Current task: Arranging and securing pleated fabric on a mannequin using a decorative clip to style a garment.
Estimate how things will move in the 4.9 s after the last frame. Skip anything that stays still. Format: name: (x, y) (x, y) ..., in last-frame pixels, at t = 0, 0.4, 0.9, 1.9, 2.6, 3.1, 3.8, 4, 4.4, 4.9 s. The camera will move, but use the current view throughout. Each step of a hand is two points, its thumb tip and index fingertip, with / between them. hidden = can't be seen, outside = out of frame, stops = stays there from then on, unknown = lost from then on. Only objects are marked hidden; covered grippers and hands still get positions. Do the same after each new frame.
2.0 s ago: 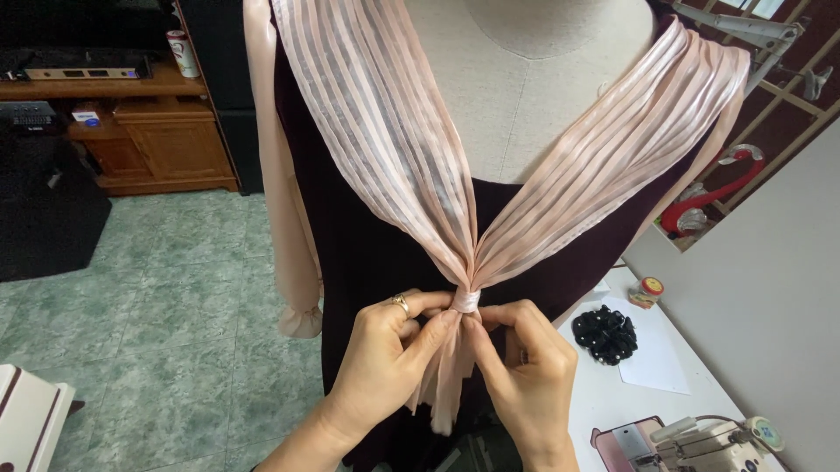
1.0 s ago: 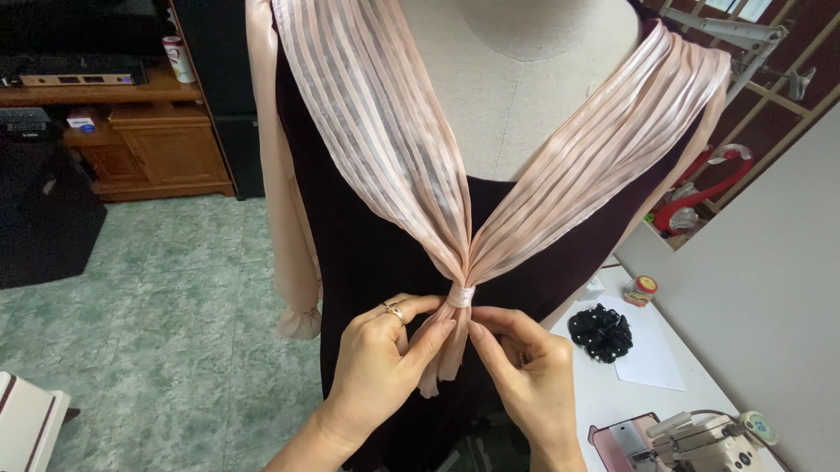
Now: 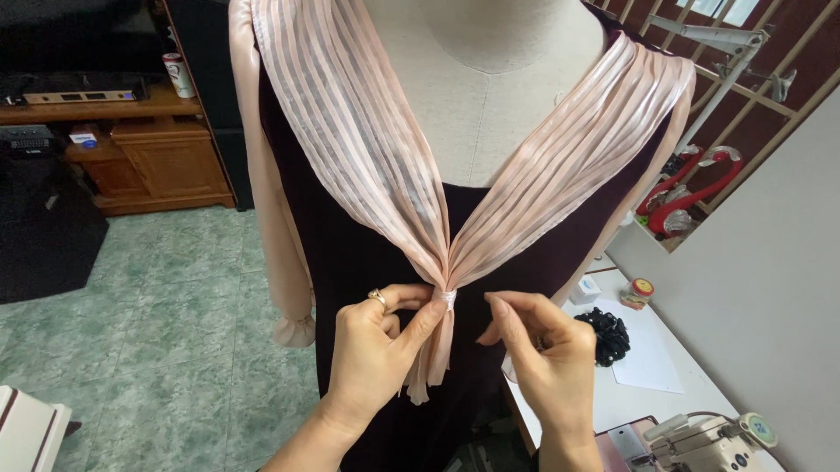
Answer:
left hand: (443, 306)/(435, 303) (442, 295)/(443, 292) stops
right hand: (495, 304)/(486, 301) (480, 303)/(472, 298) (458, 292)/(460, 297) (456, 279)/(457, 291) (457, 282)/(452, 286) (452, 272)/(457, 294) (454, 267)/(454, 278) (453, 266)/(453, 277) (456, 271)/(453, 282) (460, 276)/(462, 301)

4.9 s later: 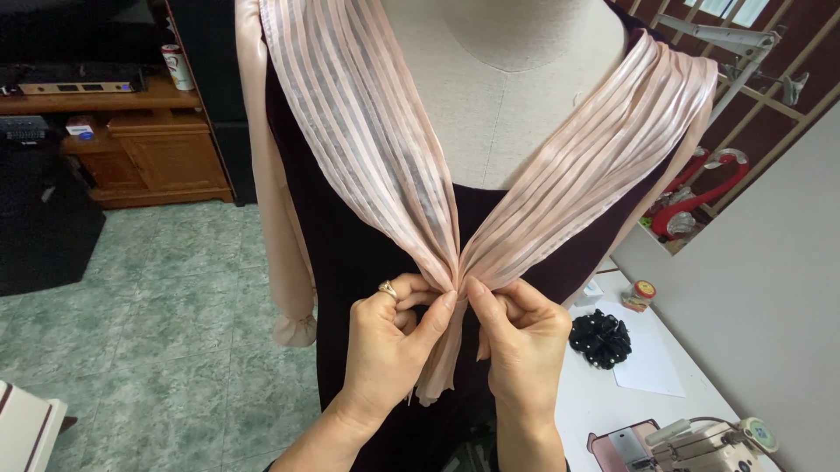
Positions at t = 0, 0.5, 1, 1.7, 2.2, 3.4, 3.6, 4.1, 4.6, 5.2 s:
left hand: (453, 296)/(453, 295) (427, 304)/(439, 301) (449, 327)/(447, 319) (437, 323)/(433, 313) (436, 310)/(439, 299) (213, 272)/(228, 275) (173, 271)/(192, 279) (139, 314)/(165, 320) (268, 390)/(284, 384) (403, 367)/(406, 342)
right hand: (472, 282)/(473, 308) (495, 307)/(480, 297) (493, 312)/(477, 303) (498, 314)/(479, 305) (476, 315)/(467, 302) (564, 349)/(548, 341) (572, 380)/(555, 370) (581, 409)/(561, 398) (582, 445)/(561, 431) (568, 440)/(546, 429)

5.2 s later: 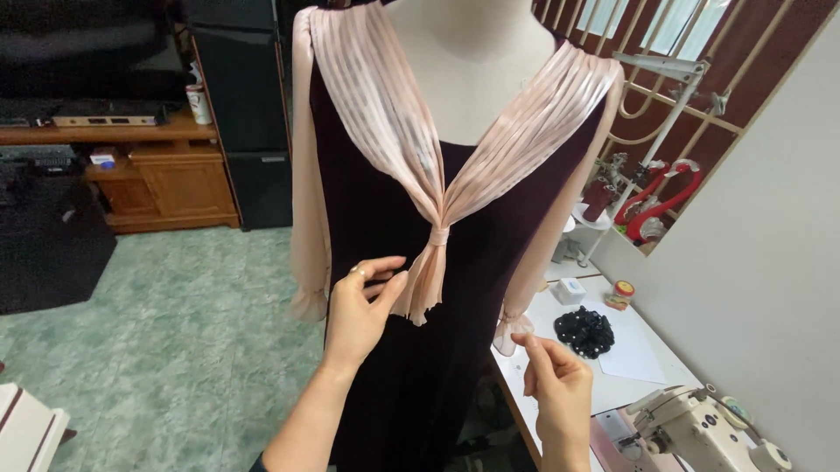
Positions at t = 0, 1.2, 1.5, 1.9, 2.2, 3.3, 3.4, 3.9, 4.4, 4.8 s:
left hand: (402, 276)/(403, 262) (434, 247)/(432, 243) (434, 246)/(430, 240) (434, 246)/(430, 240) (433, 247)/(431, 245) (437, 258)/(442, 250) (435, 262)/(440, 251) (438, 264)/(441, 251) (439, 262)/(444, 256) (439, 259)/(443, 267)
right hand: (529, 337)/(514, 335) (519, 309)/(504, 310) (516, 308)/(503, 309) (517, 305)/(501, 307) (478, 277)/(469, 274) (432, 251)/(435, 241) stops

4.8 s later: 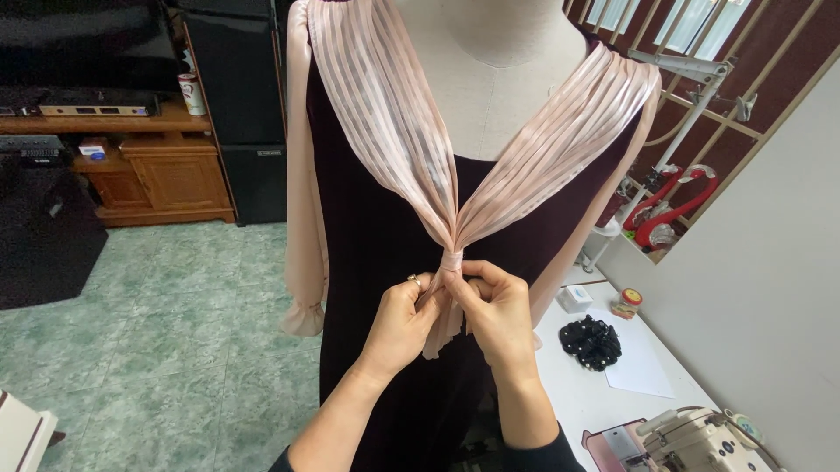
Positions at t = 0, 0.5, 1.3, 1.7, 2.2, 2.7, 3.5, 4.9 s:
left hand: (457, 288)/(460, 296) (459, 283)/(460, 302) (456, 287)/(459, 303) (459, 288)/(457, 290) (447, 287)/(430, 266) (440, 276)/(442, 272) (441, 275)/(436, 268) (463, 262)/(457, 254)
right hand: (444, 274)/(446, 269) (446, 270)/(448, 263) (451, 262)/(450, 257) (452, 266)/(453, 262) (463, 271)/(459, 268) (462, 275)/(458, 276) (465, 276)/(466, 269) (556, 212)/(552, 194)

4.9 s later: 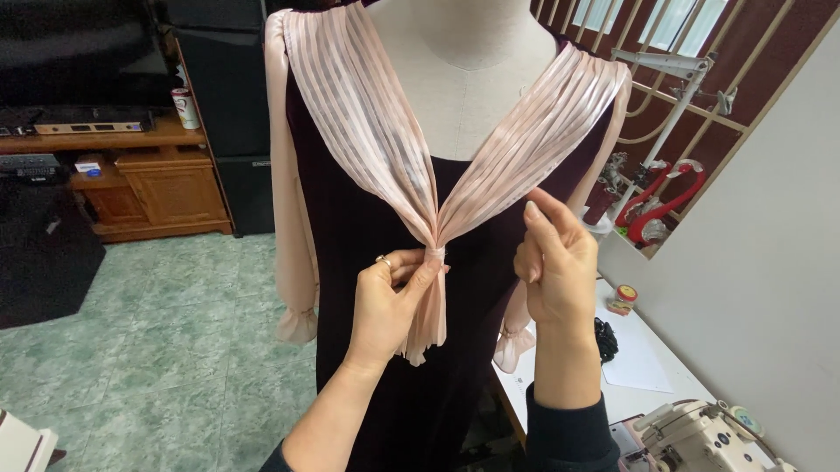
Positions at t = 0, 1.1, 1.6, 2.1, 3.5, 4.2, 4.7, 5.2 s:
left hand: (443, 260)/(438, 253) (448, 255)/(446, 253) (444, 261)/(440, 259) (437, 264)/(433, 266) (417, 283)/(415, 277) (424, 289)/(424, 287) (408, 290)/(409, 293) (412, 291)/(413, 291)
right hand: (532, 208)/(529, 190) (461, 239)/(463, 242) (466, 240)/(465, 244) (465, 239)/(470, 247) (478, 288)/(469, 280) (460, 295)/(453, 286) (437, 289)/(435, 281) (440, 286)/(437, 278)

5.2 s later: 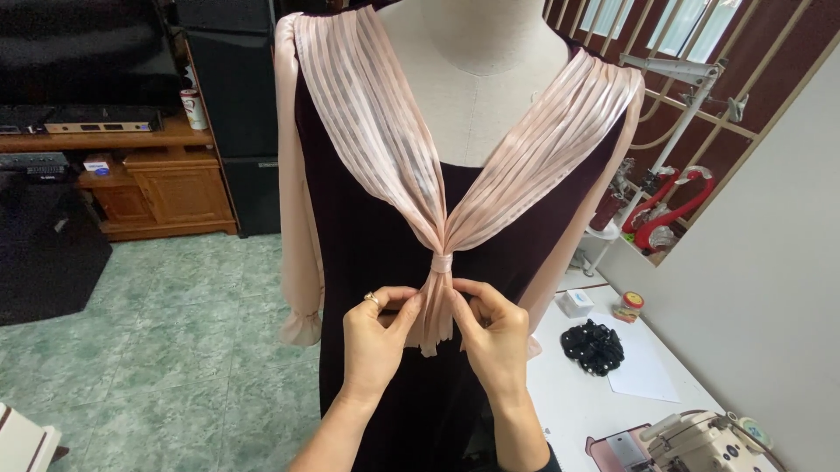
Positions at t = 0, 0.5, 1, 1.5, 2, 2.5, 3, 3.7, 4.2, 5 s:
left hand: (419, 296)/(420, 296) (418, 293)/(417, 286) (434, 280)/(429, 269) (432, 279)/(426, 268) (399, 255)/(388, 243) (367, 197)/(372, 189) (410, 238)/(413, 242) (411, 276)/(417, 275) stops
right hand: (448, 292)/(445, 284) (456, 290)/(451, 281) (458, 277)/(460, 263) (458, 274)/(458, 262) (452, 277)/(465, 265) (439, 278)/(456, 267) (441, 278)/(454, 267) (449, 275)/(453, 269) (452, 277)/(455, 270) (458, 276)/(457, 269)

